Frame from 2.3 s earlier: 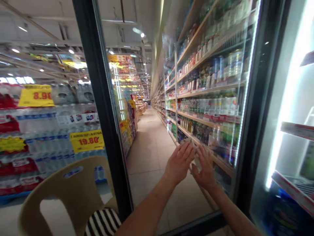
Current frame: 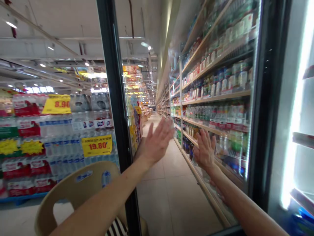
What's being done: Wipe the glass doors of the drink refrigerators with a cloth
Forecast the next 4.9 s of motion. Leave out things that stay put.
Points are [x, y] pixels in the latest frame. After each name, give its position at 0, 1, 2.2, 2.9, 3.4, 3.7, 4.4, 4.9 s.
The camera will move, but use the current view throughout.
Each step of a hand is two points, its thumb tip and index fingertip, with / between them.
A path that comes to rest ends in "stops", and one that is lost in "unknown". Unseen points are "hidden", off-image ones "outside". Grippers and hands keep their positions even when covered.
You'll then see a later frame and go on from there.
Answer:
small whitish cloth: [168, 127] [177, 123] [209, 135] [230, 133] [241, 139] [234, 139] [242, 142] [228, 120]
left hand: [167, 140]/[174, 133] [177, 141]/[185, 134] [208, 145]/[213, 138] [231, 146]/[234, 139] [238, 148]/[243, 139] [209, 151]/[211, 137] [198, 157]/[201, 144] [183, 132]/[182, 115]
right hand: [193, 146]/[196, 134] [204, 145]/[208, 133] [225, 149]/[229, 137] [248, 151]/[254, 139] [246, 155]/[248, 142] [231, 147]/[238, 136] [239, 142]/[247, 133] [228, 125]/[234, 114]

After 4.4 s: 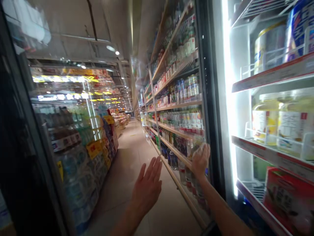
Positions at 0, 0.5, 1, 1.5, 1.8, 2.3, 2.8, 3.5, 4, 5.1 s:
small whitish cloth: [200, 151] [187, 132] [177, 131] [190, 122] [171, 129] [178, 128] [157, 151] [163, 148] [154, 150] [155, 147]
left hand: [161, 178]/[162, 162] [138, 156]/[131, 138] [138, 157]/[131, 139] [139, 157]/[132, 140] [138, 157]/[132, 140] [139, 157]/[133, 140] [138, 159]/[132, 141] [133, 174]/[129, 157] [133, 175]/[129, 158] [132, 177]/[129, 160]
right hand: [198, 151]/[204, 141] [187, 137]/[190, 126] [180, 135]/[178, 123] [181, 130]/[183, 117] [171, 136]/[169, 124] [171, 140]/[172, 127] [162, 154]/[162, 142] [165, 154]/[164, 142] [158, 154]/[152, 144] [159, 151]/[155, 140]

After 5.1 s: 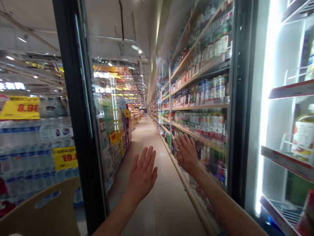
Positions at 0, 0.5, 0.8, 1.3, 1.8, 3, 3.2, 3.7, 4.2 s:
small whitish cloth: [179, 144] [190, 138] [179, 142] [193, 131] [195, 128] [188, 122] [211, 117] [157, 126] [147, 118]
left hand: [156, 166]/[156, 150] [156, 166]/[156, 151] [152, 164]/[152, 149] [145, 156]/[142, 141] [146, 157]/[143, 141] [145, 156]/[142, 141] [145, 156]/[142, 141] [141, 158]/[140, 142] [119, 157]/[113, 141]
right hand: [181, 148]/[180, 137] [183, 147]/[185, 136] [177, 149]/[178, 138] [185, 141]/[188, 128] [196, 135]/[195, 123] [193, 126]/[192, 114] [205, 123]/[208, 111] [165, 130]/[164, 116] [144, 134]/[138, 120]

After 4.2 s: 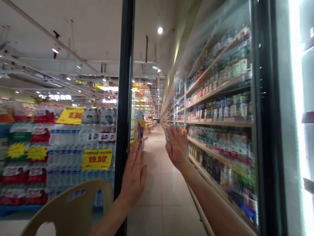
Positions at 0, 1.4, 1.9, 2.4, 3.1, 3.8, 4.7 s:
small whitish cloth: [169, 133] [201, 123] [222, 124] [237, 134] [234, 117] [190, 109] [133, 144]
left hand: [145, 165]/[143, 151] [175, 138]/[174, 123] [175, 139]/[174, 123] [175, 140]/[175, 123] [175, 139]/[175, 123] [154, 134]/[153, 117] [122, 151]/[119, 133]
right hand: [166, 147]/[162, 134] [201, 130]/[202, 117] [217, 131]/[217, 120] [232, 138]/[235, 127] [226, 120]/[228, 110] [184, 118]/[182, 106] [135, 157]/[128, 147]

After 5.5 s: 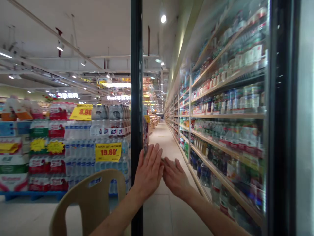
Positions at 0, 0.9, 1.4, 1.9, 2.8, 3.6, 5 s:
small whitish cloth: [164, 163] [210, 156] [207, 162] [232, 162] [235, 173] [211, 165] [189, 163]
left hand: [160, 162]/[162, 147] [178, 171]/[180, 158] [180, 172]/[180, 157] [180, 171]/[180, 157] [180, 171]/[180, 157] [180, 172]/[180, 158] [178, 182]/[180, 167]
right hand: [164, 165]/[159, 159] [201, 165]/[204, 153] [212, 167]/[212, 156] [227, 169]/[230, 158] [230, 177]/[237, 166] [217, 169]/[218, 158] [195, 168]/[197, 153]

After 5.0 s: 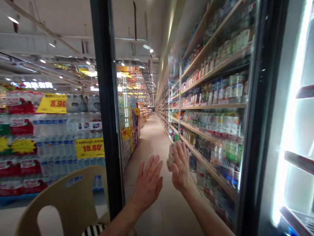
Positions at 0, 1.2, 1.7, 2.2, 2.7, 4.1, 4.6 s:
small whitish cloth: [173, 155] [172, 132] [179, 147] [161, 116] [184, 139] [216, 119] [223, 140]
left hand: [162, 175]/[164, 161] [175, 154]/[182, 145] [174, 150]/[182, 143] [165, 134]/[174, 127] [179, 139]/[187, 135] [219, 133]/[222, 128] [226, 144]/[229, 140]
right hand: [179, 160]/[181, 145] [199, 154]/[201, 142] [199, 148]/[203, 137] [201, 153]/[204, 142] [207, 152]/[211, 140] [226, 145]/[230, 132] [236, 144]/[241, 132]

